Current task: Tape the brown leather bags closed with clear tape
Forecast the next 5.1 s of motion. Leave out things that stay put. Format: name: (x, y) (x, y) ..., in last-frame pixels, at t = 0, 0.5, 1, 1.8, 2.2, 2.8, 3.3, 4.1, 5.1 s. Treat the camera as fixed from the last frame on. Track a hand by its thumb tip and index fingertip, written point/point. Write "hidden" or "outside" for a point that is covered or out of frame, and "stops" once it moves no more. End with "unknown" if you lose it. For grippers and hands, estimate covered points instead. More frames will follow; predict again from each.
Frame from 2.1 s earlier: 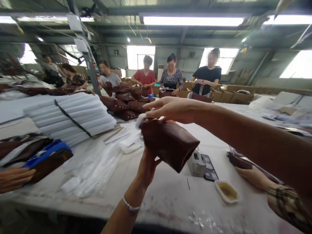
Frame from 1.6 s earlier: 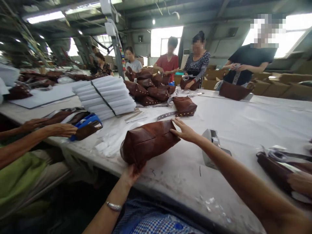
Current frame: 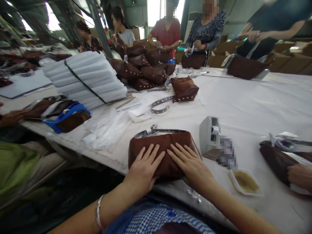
brown leather bag: (163, 154) (163, 159) (162, 157) (163, 160) (164, 157) (163, 159) (162, 158) (163, 149) (160, 139)
left hand: (157, 176)/(165, 153) (155, 151)/(158, 138) (154, 152)/(158, 139) (185, 160)/(183, 143) (181, 150)/(181, 138) (155, 151)/(154, 138) (154, 189)/(156, 160) (140, 162)/(144, 145) unknown
right hand: (179, 169)/(168, 152) (159, 146)/(155, 137) (158, 147)/(154, 137) (180, 141)/(177, 131) (178, 139)/(176, 131) (158, 152)/(156, 139) (181, 182)/(173, 157) (184, 159)/(175, 146) (184, 161)/(175, 153)

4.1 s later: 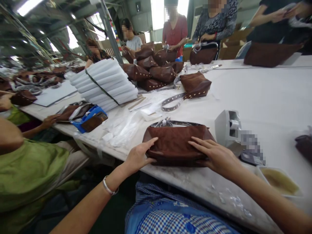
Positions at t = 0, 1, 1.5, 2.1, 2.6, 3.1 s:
brown leather bag: (178, 144) (174, 136) (172, 139) (169, 145) (172, 148) (176, 148)
right hand: (201, 155)/(190, 141) (201, 157)/(191, 148) unknown

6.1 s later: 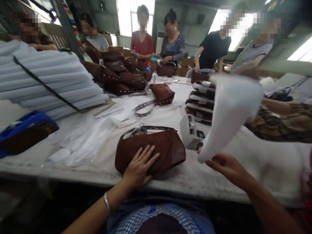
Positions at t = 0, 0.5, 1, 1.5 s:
white foam sheet: (229, 114) (156, 179) (169, 167) hidden
left hand: (154, 173)/(159, 154) (151, 170)/(159, 156) stops
right hand: (206, 161)/(199, 151) (186, 176)/(180, 170) (184, 167)/(183, 162) (172, 163)/(164, 157)

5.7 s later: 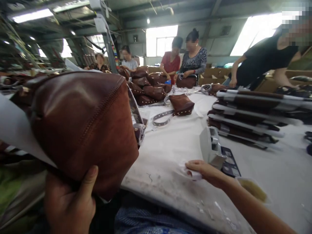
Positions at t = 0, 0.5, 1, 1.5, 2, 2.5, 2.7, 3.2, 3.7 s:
brown leather bag: hidden hidden (122, 136) (134, 137) (176, 153) (175, 163) (173, 165) (166, 168) (162, 166)
white foam sheet: hidden hidden (67, 116) (106, 129) (193, 163) (198, 174) (201, 189) (120, 196) (126, 197)
translucent plastic strip: (190, 172) (188, 174) (192, 185) (180, 208) stops
right hand: (186, 162)/(189, 169) (184, 169)/(180, 162) (173, 162)/(171, 153) (175, 163)/(174, 153) unknown

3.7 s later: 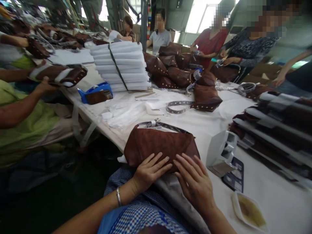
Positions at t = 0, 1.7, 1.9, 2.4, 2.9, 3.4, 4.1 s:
brown leather bag: (161, 148) (159, 145) (161, 145) (163, 144) (166, 145) (166, 140) (167, 138)
white foam sheet: (122, 159) (127, 152) (127, 152) (127, 152) (128, 150) (132, 143) (186, 164)
translucent plastic strip: (171, 187) (174, 176) (175, 178) (175, 125) (188, 128) (185, 142) (186, 146)
left hand: (161, 169)/(171, 165) (171, 165)/(176, 158) (171, 165)/(176, 159) (174, 164)/(175, 160) (170, 165)/(177, 158) (167, 157)/(177, 152) (170, 155)/(183, 154)
right hand: (178, 173)/(174, 161) (172, 129)/(175, 127) (173, 129)/(176, 129) (174, 127)/(177, 125) (184, 129)/(190, 115) (187, 161)/(181, 155) (194, 179)/(191, 170)

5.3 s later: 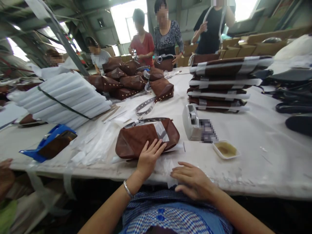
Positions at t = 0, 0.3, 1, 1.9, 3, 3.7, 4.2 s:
white foam sheet: (172, 149) (115, 158) hidden (116, 160) hidden hidden hidden
left hand: (156, 152)/(166, 144) (158, 151)/(165, 144) (161, 153)/(166, 145) stops
right hand: (177, 185)/(170, 176) (161, 131)/(156, 124) (164, 140)/(157, 129) (167, 133)/(158, 133) (172, 148)/(166, 146) (160, 137)/(161, 123) (170, 137)/(168, 130)

